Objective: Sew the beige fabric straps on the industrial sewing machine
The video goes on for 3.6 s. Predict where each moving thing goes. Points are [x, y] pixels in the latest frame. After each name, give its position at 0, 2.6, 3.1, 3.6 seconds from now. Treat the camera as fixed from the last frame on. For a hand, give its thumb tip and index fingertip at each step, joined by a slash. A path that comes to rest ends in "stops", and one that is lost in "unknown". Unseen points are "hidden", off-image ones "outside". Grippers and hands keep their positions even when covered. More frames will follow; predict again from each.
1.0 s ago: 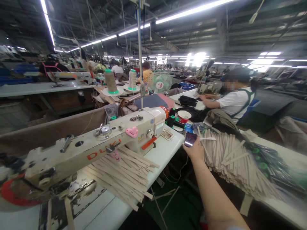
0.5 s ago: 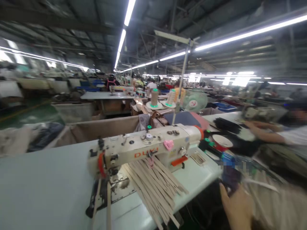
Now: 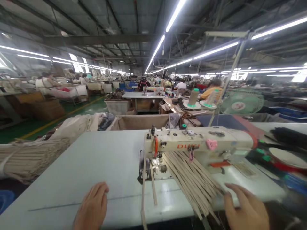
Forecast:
bunch of beige fabric straps: [189, 180] [180, 198] [172, 206] [172, 207]
single beige fabric strap: [153, 184] [153, 184] [153, 184] [150, 171]
left hand: [103, 193]/[107, 190] [146, 167]/[150, 167] [149, 173]/[152, 168] [149, 174]/[151, 168]
right hand: [228, 190]/[225, 178] [171, 195]/[172, 194] [166, 224]/[162, 229] [164, 221]/[162, 222]

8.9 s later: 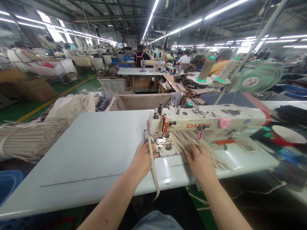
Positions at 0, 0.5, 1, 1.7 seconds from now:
bunch of beige fabric straps: [194, 146] [197, 155] [190, 148] [192, 146]
right hand: [189, 150]/[188, 145] [194, 113]/[195, 106] [194, 149]/[194, 148] [190, 157]/[190, 156]

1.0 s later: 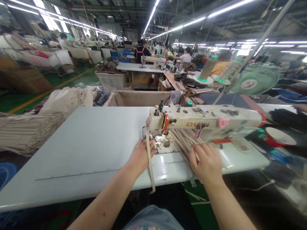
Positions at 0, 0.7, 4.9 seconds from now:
bunch of beige fabric straps: [189, 146] [190, 144] [171, 166]
right hand: [192, 146]/[192, 146] [187, 154]/[187, 153] [163, 175]/[164, 177]

